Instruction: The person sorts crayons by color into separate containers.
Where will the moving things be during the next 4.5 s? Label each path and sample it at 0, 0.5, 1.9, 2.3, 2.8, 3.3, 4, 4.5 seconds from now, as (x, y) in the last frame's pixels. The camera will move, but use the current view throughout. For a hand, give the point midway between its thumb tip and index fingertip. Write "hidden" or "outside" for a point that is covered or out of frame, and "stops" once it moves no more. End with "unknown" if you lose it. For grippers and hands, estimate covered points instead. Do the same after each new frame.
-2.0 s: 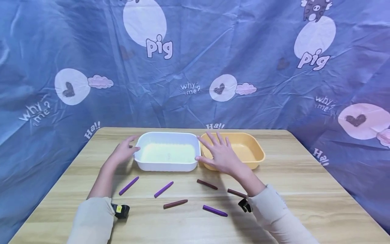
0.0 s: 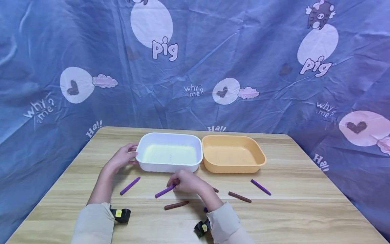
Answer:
purple crayon: (165, 191) (164, 192) (166, 184) (168, 174) (168, 156) (169, 148) (172, 140) (174, 143)
right hand: (174, 191) (172, 192) (175, 185) (178, 173) (177, 156) (178, 149) (180, 141) (182, 144)

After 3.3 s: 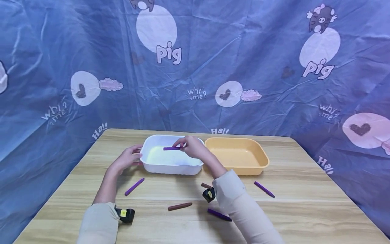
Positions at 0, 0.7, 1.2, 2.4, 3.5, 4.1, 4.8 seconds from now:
purple crayon: (172, 148) (175, 141) (177, 144) (177, 156) stops
right hand: (181, 149) (183, 142) (185, 145) (186, 156) (200, 155) (222, 190) (226, 213)

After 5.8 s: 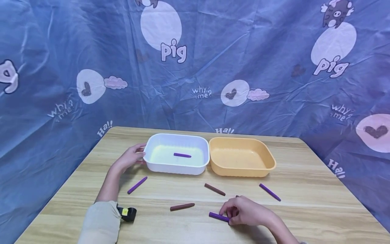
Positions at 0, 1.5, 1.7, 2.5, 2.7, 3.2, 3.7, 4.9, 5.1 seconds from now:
purple crayon: (220, 217) (220, 199) (219, 195) (217, 181) (215, 178) (210, 169) (206, 162) (193, 151) (189, 151)
right hand: (230, 224) (230, 203) (229, 198) (226, 184) (224, 180) (220, 172) (215, 166) (200, 153) (196, 152)

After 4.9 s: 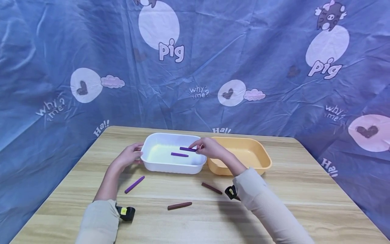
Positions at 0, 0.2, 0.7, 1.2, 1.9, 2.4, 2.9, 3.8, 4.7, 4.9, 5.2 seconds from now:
purple crayon: (189, 149) (185, 149) (180, 151) (179, 154) (180, 160) stops
right hand: (196, 151) (193, 151) (187, 152) (186, 157) (188, 154) (201, 148) (232, 157) (267, 183) (272, 195) stops

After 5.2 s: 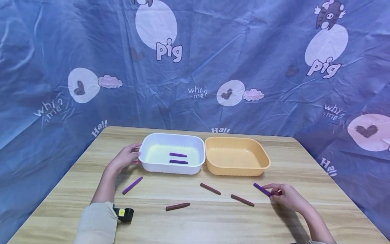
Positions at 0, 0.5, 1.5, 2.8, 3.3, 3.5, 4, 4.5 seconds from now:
purple crayon: (263, 190) (259, 187) (253, 178) (232, 164) (222, 161) (217, 158) (204, 154) (194, 150)
right hand: (273, 195) (269, 191) (262, 181) (242, 168) (231, 164) (226, 161) (213, 157) (201, 151)

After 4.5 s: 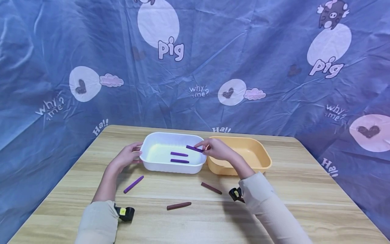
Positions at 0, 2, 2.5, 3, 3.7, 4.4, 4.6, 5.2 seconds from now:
purple crayon: (195, 149) (179, 158) stops
right hand: (203, 151) (186, 155) (180, 154) (161, 165) (143, 184) (142, 188) stops

